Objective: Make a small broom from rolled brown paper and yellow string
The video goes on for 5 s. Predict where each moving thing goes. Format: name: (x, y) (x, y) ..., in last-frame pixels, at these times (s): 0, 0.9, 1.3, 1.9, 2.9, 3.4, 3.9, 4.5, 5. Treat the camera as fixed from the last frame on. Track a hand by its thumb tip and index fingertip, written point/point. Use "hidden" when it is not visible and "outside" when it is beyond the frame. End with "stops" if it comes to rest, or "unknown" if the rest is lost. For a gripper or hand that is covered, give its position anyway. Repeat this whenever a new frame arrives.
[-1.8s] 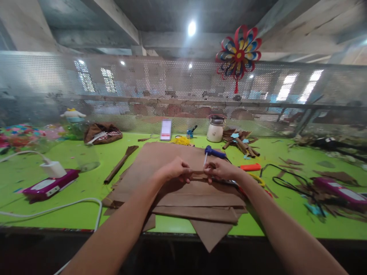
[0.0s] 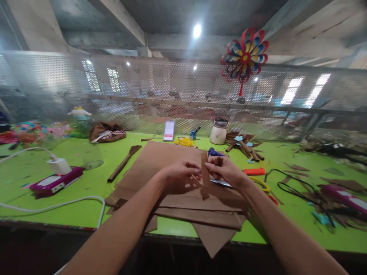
small folded brown paper strip: (205, 170) (199, 164) (201, 169) (202, 172) stops
left hand: (201, 170)/(203, 173) (197, 165)/(195, 167) (201, 169)/(198, 178) (201, 172)/(200, 180) (202, 172)/(200, 178) (199, 171)/(201, 173) (201, 175)/(201, 176) (203, 174)/(200, 179) (201, 174)/(194, 179)
right hand: (207, 166)/(209, 171) (207, 168)/(202, 166) (206, 174)/(201, 173) (206, 175)/(200, 175) (206, 171)/(209, 173) (205, 172)/(205, 173) (203, 173)/(204, 176) (206, 174)/(210, 179) (208, 174)/(212, 179)

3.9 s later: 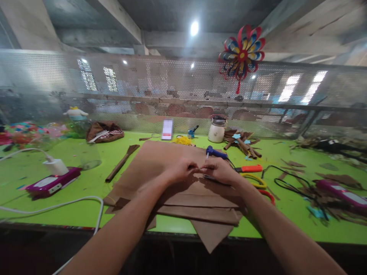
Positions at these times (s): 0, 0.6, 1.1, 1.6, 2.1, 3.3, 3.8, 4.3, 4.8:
small folded brown paper strip: (199, 170) (200, 171) (200, 171) (200, 174) (199, 162) (199, 168) (200, 169) (197, 169) (197, 171)
left hand: (199, 173)/(199, 174) (200, 172)/(198, 177) (199, 173)/(192, 178) (198, 176)/(194, 179) (198, 163)/(196, 169) (200, 166)/(201, 168) (200, 164)/(197, 165) (196, 167)/(196, 166) (197, 172)/(197, 176)
right hand: (201, 171)/(201, 175) (204, 172)/(208, 177) (205, 172)/(210, 177) (205, 175)/(212, 179) (207, 157)/(208, 165) (204, 163)/(206, 166) (200, 168)/(203, 174) (202, 171)/(199, 173) (202, 172)/(199, 175)

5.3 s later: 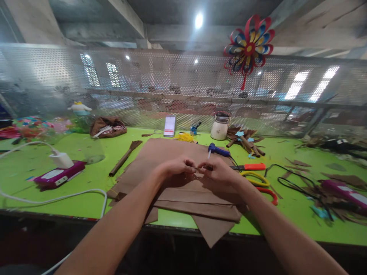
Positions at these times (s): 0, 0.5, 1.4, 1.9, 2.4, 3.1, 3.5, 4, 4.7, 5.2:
small folded brown paper strip: (197, 170) (195, 169) (193, 165) (197, 163) (200, 160) (205, 158) (205, 156) (206, 155) (206, 156) (204, 157)
left hand: (198, 172)/(196, 175) (195, 174)/(196, 174) (195, 165)/(192, 172) (198, 163)/(197, 169) (200, 161)/(202, 165) (206, 161)/(201, 160) (204, 159)/(201, 160) (203, 159)/(201, 160) (204, 158)/(205, 158) (206, 160)/(204, 162)
right hand: (200, 174)/(198, 175) (201, 175)/(196, 175) (202, 170)/(196, 166) (202, 166)/(198, 165) (203, 162)/(203, 162) (207, 160)/(208, 160) (209, 158)/(210, 158) (209, 158)/(210, 158) (207, 157)/(209, 158) (205, 158)/(209, 161)

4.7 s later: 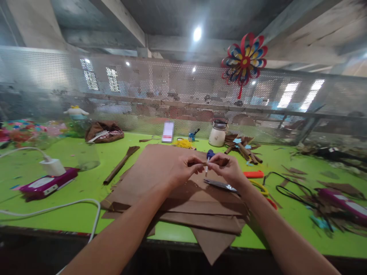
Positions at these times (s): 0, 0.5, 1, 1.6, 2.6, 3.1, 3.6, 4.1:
left hand: (204, 166)/(205, 166) (207, 168)/(204, 170) (206, 168)/(204, 173) (203, 167)/(202, 173) (200, 167)/(203, 171) (200, 169)/(204, 170) (203, 172)/(201, 177) (199, 167)/(198, 168)
right hand: (208, 165)/(209, 166) (206, 167)/(209, 170) (207, 166)/(207, 166) (208, 164)/(207, 164) (210, 161)/(209, 163) (212, 161)/(212, 162) (200, 169)/(204, 171) (210, 166)/(207, 163)

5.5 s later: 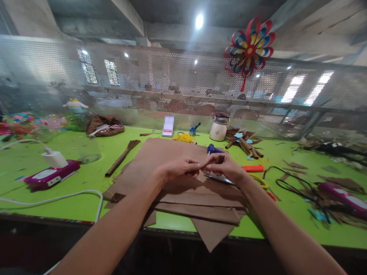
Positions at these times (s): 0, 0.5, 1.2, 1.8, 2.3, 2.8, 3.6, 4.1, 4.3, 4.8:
left hand: (204, 166)/(205, 175) (205, 165)/(208, 173) (204, 167)/(207, 175) (205, 165)/(205, 172) (206, 161)/(204, 169) (206, 160)/(205, 168) (205, 162)/(205, 168) (206, 162)/(205, 170) (205, 162)/(205, 170) (203, 163)/(203, 167)
right hand: (207, 168)/(205, 166) (209, 167)/(206, 165) (211, 168)/(209, 167) (211, 166)/(208, 164) (204, 160)/(204, 159) (206, 159)/(206, 160) (211, 156)/(211, 163) (204, 161)/(204, 163) (205, 160)/(206, 165) (212, 156)/(212, 163)

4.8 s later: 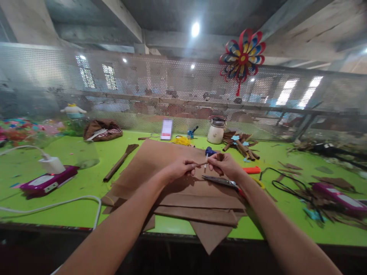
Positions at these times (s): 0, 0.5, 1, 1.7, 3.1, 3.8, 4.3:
small folded brown paper strip: (202, 163) (204, 163) (201, 165) (197, 165) (196, 157) (200, 163) (199, 163)
left hand: (201, 166)/(202, 170) (199, 167)/(202, 167) (202, 168)/(199, 176) (198, 167)/(194, 174) (193, 152)/(190, 150) (202, 162)/(202, 171) (202, 162)/(203, 169)
right hand: (209, 159)/(210, 166) (214, 158)/(207, 156) (205, 162)/(198, 161) (203, 164)/(201, 164) (202, 159)/(204, 168) (205, 154)/(207, 165) (206, 155)/(207, 162)

